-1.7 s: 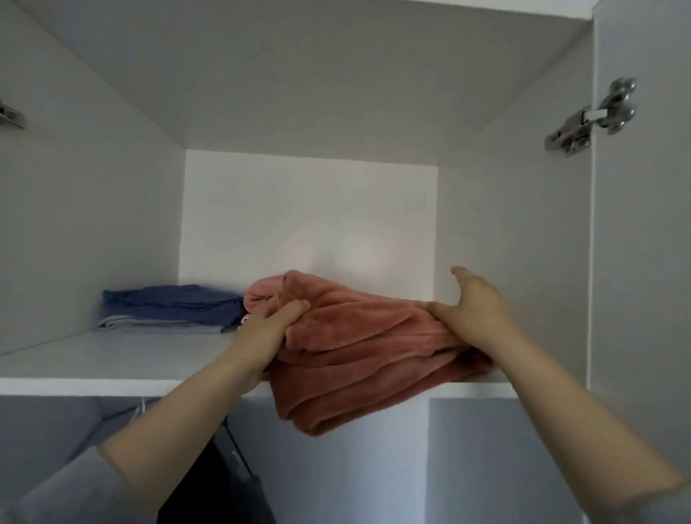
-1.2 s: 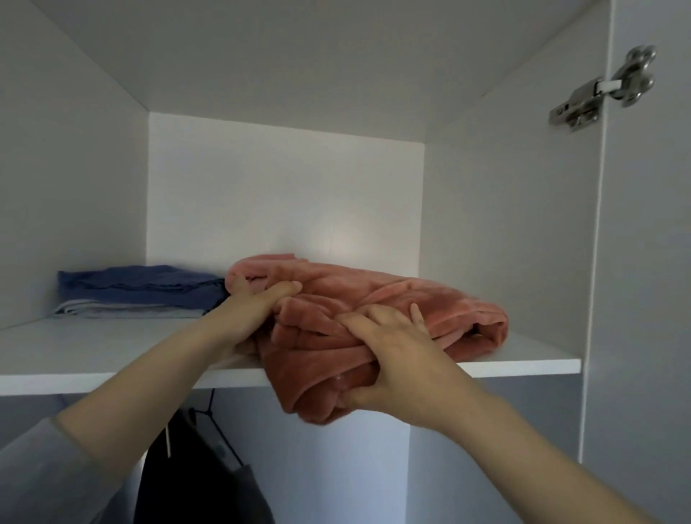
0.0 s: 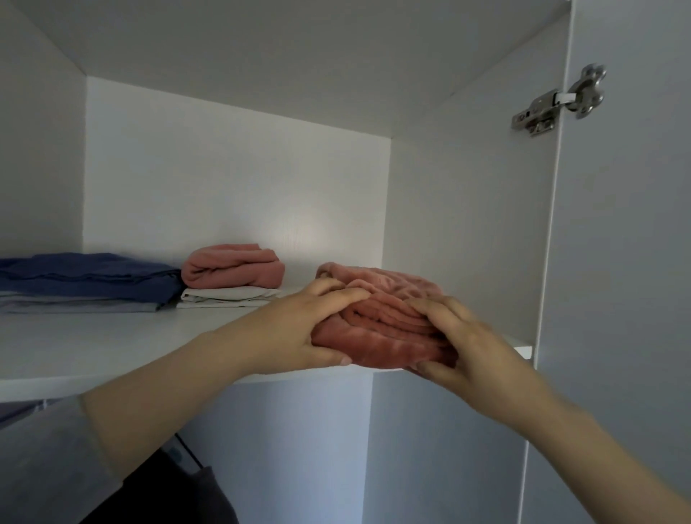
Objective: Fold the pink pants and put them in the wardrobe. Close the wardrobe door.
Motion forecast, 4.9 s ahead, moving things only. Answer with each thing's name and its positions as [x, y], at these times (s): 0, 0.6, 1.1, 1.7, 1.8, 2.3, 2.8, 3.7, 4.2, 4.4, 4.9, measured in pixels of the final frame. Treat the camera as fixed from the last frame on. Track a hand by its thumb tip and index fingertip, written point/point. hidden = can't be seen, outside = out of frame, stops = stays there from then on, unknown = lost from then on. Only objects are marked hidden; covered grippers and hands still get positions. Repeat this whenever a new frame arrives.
folded pink velvet pants: [380, 316] [381, 303] [361, 289] [351, 285] [350, 284] [351, 283] [360, 296] stops
left hand: [354, 360]/[376, 287] [371, 329]/[379, 279] [355, 308]/[360, 270] [348, 303]/[351, 269] [349, 302]/[352, 268] [351, 296]/[351, 261] [349, 270]/[341, 252] outside unknown
right hand: [409, 365]/[400, 299] [420, 323]/[403, 288] [383, 302]/[374, 277] [375, 298]/[366, 274] [375, 299]/[367, 274] [381, 294]/[378, 264] [405, 266]/[406, 249] outside unknown

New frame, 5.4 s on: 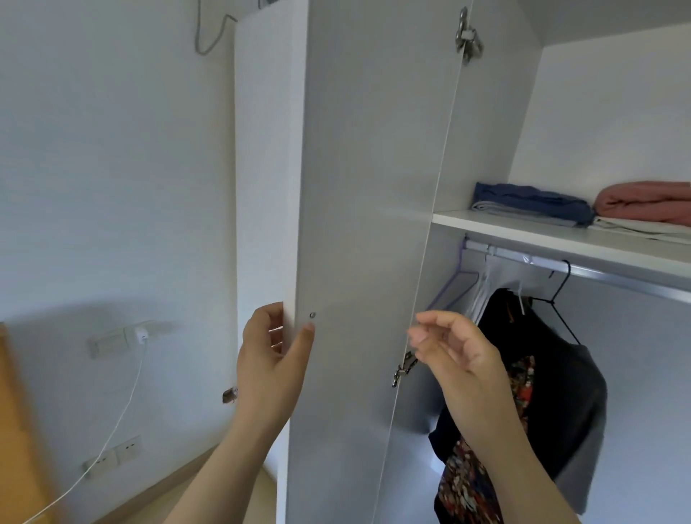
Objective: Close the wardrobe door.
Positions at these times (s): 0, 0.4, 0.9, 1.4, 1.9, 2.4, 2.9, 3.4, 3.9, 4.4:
white wardrobe door: [362, 259] [426, 286] [541, 295] [530, 280] [522, 275] stops
left hand: [307, 320]/[297, 309] [405, 361]/[400, 350] [607, 406]/[610, 350] [676, 394]/[649, 331] [669, 385]/[650, 329] outside unknown
right hand: [413, 334]/[413, 320] [505, 371]/[501, 355] outside outside outside outside unknown

